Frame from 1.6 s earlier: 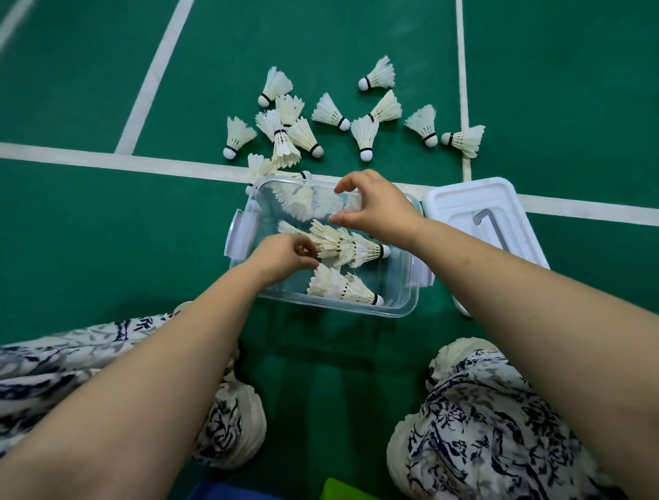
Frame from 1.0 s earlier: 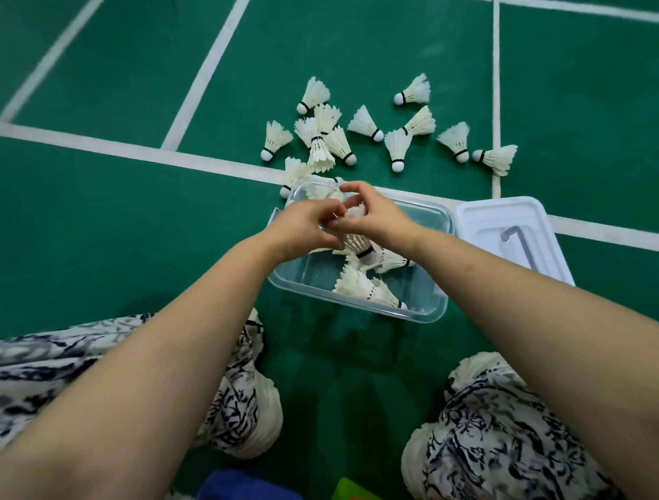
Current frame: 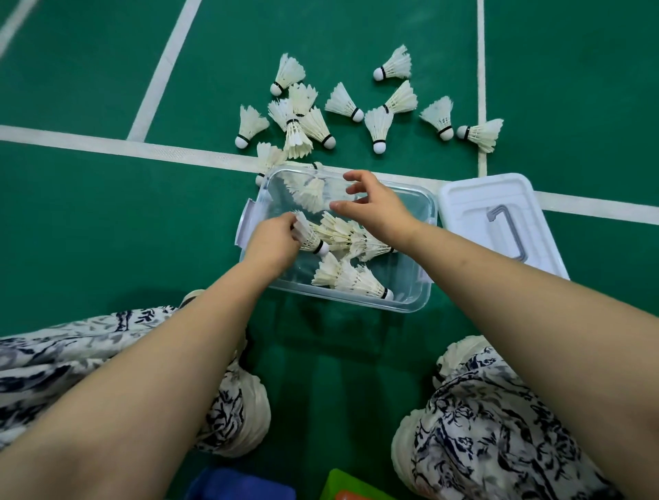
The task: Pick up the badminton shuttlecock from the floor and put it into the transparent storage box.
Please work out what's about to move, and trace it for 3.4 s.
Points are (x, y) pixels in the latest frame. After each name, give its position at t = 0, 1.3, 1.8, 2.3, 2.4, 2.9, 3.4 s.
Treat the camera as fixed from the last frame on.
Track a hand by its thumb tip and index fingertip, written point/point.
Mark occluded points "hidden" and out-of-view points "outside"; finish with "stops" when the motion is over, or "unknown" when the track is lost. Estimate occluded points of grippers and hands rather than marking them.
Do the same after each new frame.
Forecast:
white feather shuttlecock: (378, 128) (378, 128) (378, 128) (367, 118) (365, 116) (386, 114) (374, 118)
left hand: (292, 234)/(293, 225) (328, 217)/(316, 216) (379, 99)/(372, 115) (351, 111)/(348, 120) (349, 111)/(345, 120) (371, 115)/(366, 121) (347, 126)/(330, 104)
right hand: (328, 200)/(342, 175) (373, 139)/(383, 125) (401, 127)/(415, 113) (362, 126)/(375, 110) (357, 127)/(374, 108) (383, 124)/(396, 103) (366, 140)/(384, 73)

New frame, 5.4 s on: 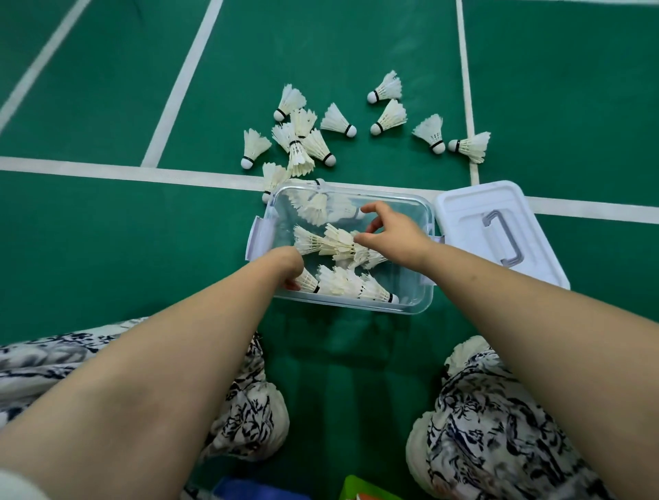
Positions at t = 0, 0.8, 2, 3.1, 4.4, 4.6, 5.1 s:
cream feather shuttlecock: (303, 122) (303, 122) (303, 122) (303, 122) (326, 89) (331, 77) (317, 79)
cream feather shuttlecock: (318, 147) (318, 147) (318, 147) (318, 147) (349, 109) (356, 97) (349, 93)
left hand: (291, 270)/(300, 281) (293, 271)/(300, 252) (287, 121)/(275, 117) (334, 132)/(323, 99) (347, 115)/(335, 113) (353, 107)/(339, 106) (353, 115)/(341, 121)
right hand: (352, 233)/(359, 207) (364, 232)/(368, 209) (331, 127)/(333, 100) (332, 150)/(326, 143) (357, 141)/(352, 134) (355, 138)/(359, 122) (339, 127)/(351, 63)

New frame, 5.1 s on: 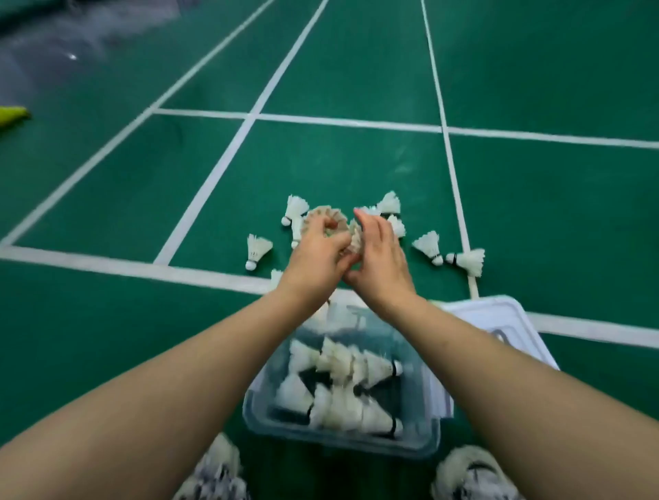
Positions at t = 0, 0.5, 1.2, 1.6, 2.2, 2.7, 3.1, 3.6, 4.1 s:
cream feather shuttlecock: (324, 222) (309, 293) (289, 315) (293, 324) (298, 349) (302, 370) stops
cream feather shuttlecock: (353, 238) (344, 324) (316, 357) (316, 365) (332, 364) (347, 362) (329, 358) (332, 373) (332, 373)
left hand: (356, 253)/(345, 256) (347, 346)/(325, 330) (311, 353)/(301, 330) (302, 356)/(298, 346) (327, 378)/(329, 383) (304, 372)/(302, 341) (287, 360)/(291, 342) (309, 360)/(295, 329) (303, 276)/(293, 245)
right hand: (343, 260)/(355, 208) (335, 349)/(349, 305) (293, 375)/(306, 343) (299, 387)/(321, 338) (321, 376)/(307, 322) (348, 356)/(367, 338) (321, 358)/(344, 345) (333, 342)/(346, 328) (352, 272)/(349, 264)

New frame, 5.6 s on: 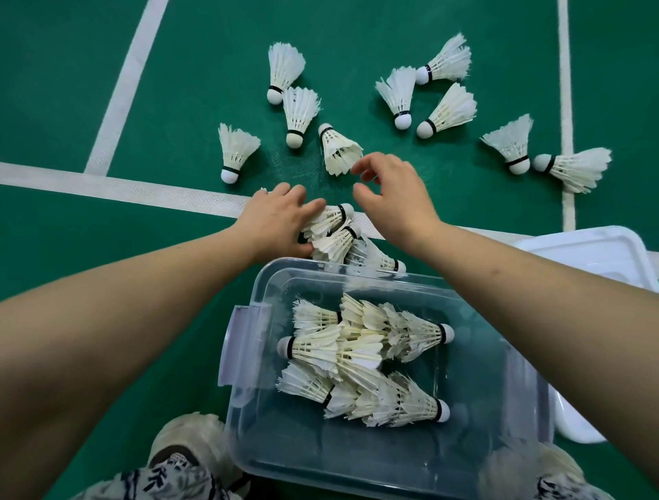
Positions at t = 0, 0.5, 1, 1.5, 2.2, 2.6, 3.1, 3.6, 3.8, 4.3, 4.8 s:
cream feather shuttlecock: (336, 244) (336, 238) (316, 232) (297, 191) (415, 380) (440, 443) (440, 376) (389, 368) (380, 367) (396, 365) hidden
white feather shuttlecock: (328, 220) (330, 209) (325, 188) (319, 98) (558, 331) (557, 416) (476, 349) (436, 319) (427, 321) (429, 357) (542, 452)
left hand: (318, 244)/(325, 196) (320, 231)/(324, 187) (313, 216)/(316, 163) (296, 153)/(298, 60) (440, 334)/(452, 176) (461, 397)/(454, 268) (419, 366)/(414, 264) (393, 353)/(394, 264) (389, 355)/(390, 271) (392, 378)/(397, 293) (465, 455)/(467, 347)
right hand: (359, 182)/(351, 172) (359, 187)/(353, 178) (359, 175)/(354, 167) (362, 163)/(360, 133) (389, 395)/(430, 275) (404, 461)/(431, 365) (417, 388)/(455, 331) (376, 329)/(400, 340) (388, 337)/(389, 338) (435, 352)/(456, 325) (457, 425)/(446, 394)

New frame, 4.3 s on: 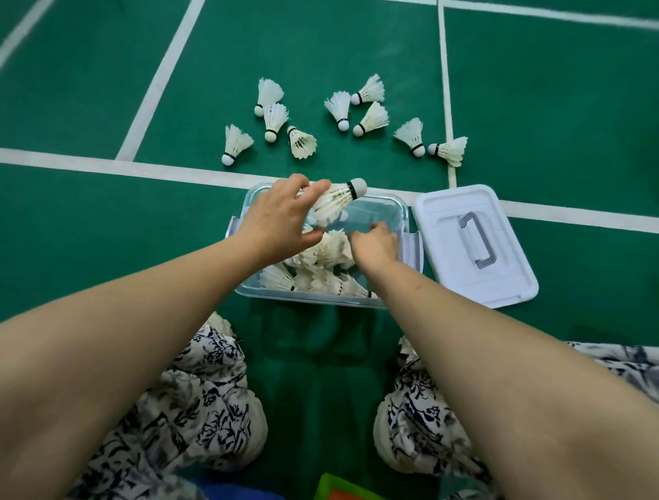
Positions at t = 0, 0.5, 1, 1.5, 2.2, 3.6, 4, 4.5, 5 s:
white feather shuttlecock: (338, 200) (372, 203) (389, 190) (362, 239) (338, 260) hidden hidden hidden hidden
cream feather shuttlecock: hidden hidden (340, 223) (322, 221) (325, 211) (382, 226) (392, 230) (386, 224) (359, 237)
left hand: (324, 225)/(324, 177) (355, 240)/(351, 183) (342, 248)/(347, 190) (324, 240)/(325, 204) (323, 234)/(321, 218) (364, 266)/(367, 215) (366, 286)/(367, 243) (359, 263)/(354, 239) (355, 254)/(349, 231)
right hand: (354, 229)/(371, 225) (344, 208)/(343, 208) (378, 205)/(383, 198) (380, 238)/(375, 220) (336, 285)/(344, 242) (381, 246)/(391, 203) (392, 245)/(410, 210) (389, 236)/(406, 204) (355, 237)/(381, 231)

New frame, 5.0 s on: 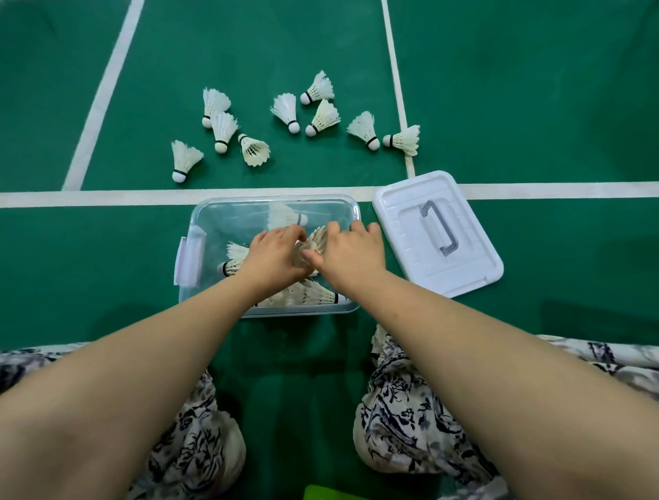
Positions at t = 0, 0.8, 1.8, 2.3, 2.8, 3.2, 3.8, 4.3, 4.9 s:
cream feather shuttlecock: (317, 241) (316, 261) (330, 271) stops
cream feather shuttlecock: (324, 118) (324, 118) (324, 118) (324, 118) (325, 116) (332, 127) (322, 124) (274, 142) (287, 215)
white feather shuttlecock: (364, 130) (364, 130) (364, 130) (364, 130) (353, 132) (346, 146) (347, 135) (318, 133) (344, 215)
white feather shuttlecock: (404, 140) (404, 140) (404, 140) (404, 140) hidden hidden hidden hidden (396, 221)
white feather shuttlecock: (286, 111) (286, 111) (286, 111) (286, 111) (306, 99) (323, 105) (318, 103) stops
left hand: (311, 260)/(303, 237) (320, 276)/(314, 226) (242, 138)/(219, 102) (327, 132)/(312, 106) (329, 129)/(315, 106) (333, 141)/(329, 110) (329, 131)/(329, 102) (278, 124)/(267, 109) (282, 210)/(268, 211)
right hand: (305, 244)/(333, 234) (329, 255)/(333, 244) (343, 178)/(362, 147) (366, 149)/(394, 124) (343, 140)/(360, 110) (333, 143)/(341, 118) (323, 129)/(333, 116) (278, 135)/(272, 92) (309, 214)/(302, 169)

